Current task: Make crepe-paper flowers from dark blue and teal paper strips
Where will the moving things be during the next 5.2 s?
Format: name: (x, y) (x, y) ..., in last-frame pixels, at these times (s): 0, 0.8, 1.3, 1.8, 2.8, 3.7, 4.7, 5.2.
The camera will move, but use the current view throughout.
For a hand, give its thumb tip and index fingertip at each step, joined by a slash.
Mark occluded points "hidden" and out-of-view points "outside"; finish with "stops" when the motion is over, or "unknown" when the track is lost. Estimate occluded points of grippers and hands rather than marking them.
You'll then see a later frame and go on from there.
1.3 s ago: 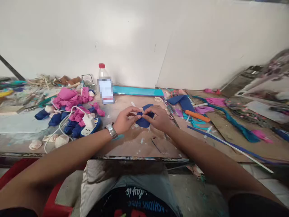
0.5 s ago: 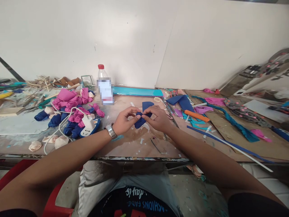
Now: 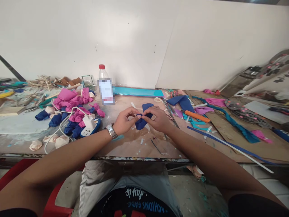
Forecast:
left hand: (141, 116)/(140, 114) (140, 115)/(139, 112) (142, 117)/(141, 113) (141, 116)/(139, 109) (136, 108)/(133, 111) (142, 118)/(141, 110) (140, 113)/(139, 111) (142, 116)/(140, 113)
right hand: (142, 116)/(144, 116) (142, 116)/(143, 115) (142, 116)/(144, 116) (141, 116)/(142, 113) (147, 111)/(146, 107) (143, 115)/(139, 112) (141, 116)/(143, 116) (142, 116)/(144, 116)

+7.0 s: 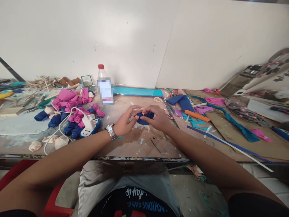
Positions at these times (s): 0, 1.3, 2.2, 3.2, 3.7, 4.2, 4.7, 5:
dark blue crepe paper piece: (144, 118) (141, 117) (140, 119) (142, 110) (144, 109) (140, 119) stops
left hand: (140, 117)/(142, 108) (139, 114)/(140, 113) (139, 115)/(142, 112) (138, 110)/(133, 115) (138, 110)/(134, 114) (141, 116)/(140, 109) (141, 116)/(142, 113) (141, 116)/(142, 113)
right hand: (140, 117)/(143, 114) (140, 118)/(144, 116) (142, 116)/(144, 116) (149, 110)/(148, 105) (150, 108)/(150, 104) (142, 116)/(140, 113) stops

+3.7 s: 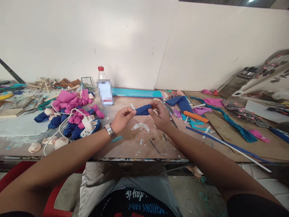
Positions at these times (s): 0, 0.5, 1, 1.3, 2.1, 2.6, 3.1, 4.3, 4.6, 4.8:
dark blue crepe paper piece: (143, 110) (140, 120) (140, 122) (140, 122) (141, 122) (140, 122) (139, 120) (138, 123) stops
left hand: (138, 111)/(133, 116) (140, 117)/(139, 110) (140, 117)/(141, 114) (140, 117)/(141, 114) (140, 118)/(140, 115) (140, 118)/(140, 113) (139, 116)/(138, 111) (140, 118)/(137, 116) (140, 117)/(139, 113) (140, 119)/(140, 112)
right hand: (149, 109)/(149, 105) (141, 117)/(139, 114) (141, 117)/(141, 114) (142, 117)/(141, 114) (143, 117)/(142, 113) (141, 118)/(141, 112) (141, 118)/(141, 113) stops

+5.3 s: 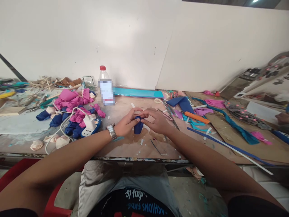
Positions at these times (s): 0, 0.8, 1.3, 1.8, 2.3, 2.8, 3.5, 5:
dark blue crepe paper piece: (138, 125) (137, 119) (138, 114) (139, 113) (142, 119) (141, 118) (139, 119) (140, 120)
left hand: (141, 119)/(143, 111) (140, 123)/(144, 110) (137, 118)/(136, 108) (136, 118)/(136, 107) (141, 118)/(140, 116) (141, 120)/(141, 114) (139, 115)/(140, 111) (140, 115)/(139, 112)
right hand: (141, 120)/(139, 116) (142, 119)/(141, 116) (144, 114)/(146, 111) (144, 113)/(146, 110) (143, 115)/(142, 112) (142, 116)/(142, 113) (141, 120)/(141, 112) (143, 117)/(142, 116)

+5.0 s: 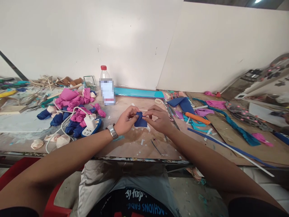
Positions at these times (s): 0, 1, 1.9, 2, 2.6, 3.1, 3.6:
left hand: (140, 115)/(139, 113) (143, 118)/(140, 115) (143, 118)/(143, 110) (144, 120)/(144, 111) (146, 125)/(147, 115) (147, 127)/(148, 120) (147, 126)/(144, 125)

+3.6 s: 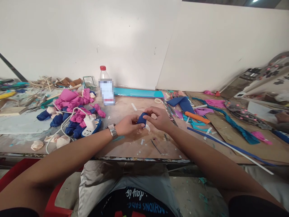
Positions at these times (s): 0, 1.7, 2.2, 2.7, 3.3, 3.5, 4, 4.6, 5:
dark blue crepe paper piece: (143, 119) (140, 116) (142, 116) (141, 114) (141, 115) (141, 115) (141, 115) (139, 112) (139, 113)
left hand: (147, 125)/(144, 125) (145, 123)/(142, 115) (145, 121)/(142, 122) (144, 120)/(142, 123) (144, 117)/(142, 122) (144, 118)/(141, 123) (143, 117)/(141, 122) (143, 118)/(141, 119) (143, 120)/(142, 118)
right hand: (143, 116)/(144, 114) (140, 119)/(143, 120) (141, 119)/(142, 119) unknown

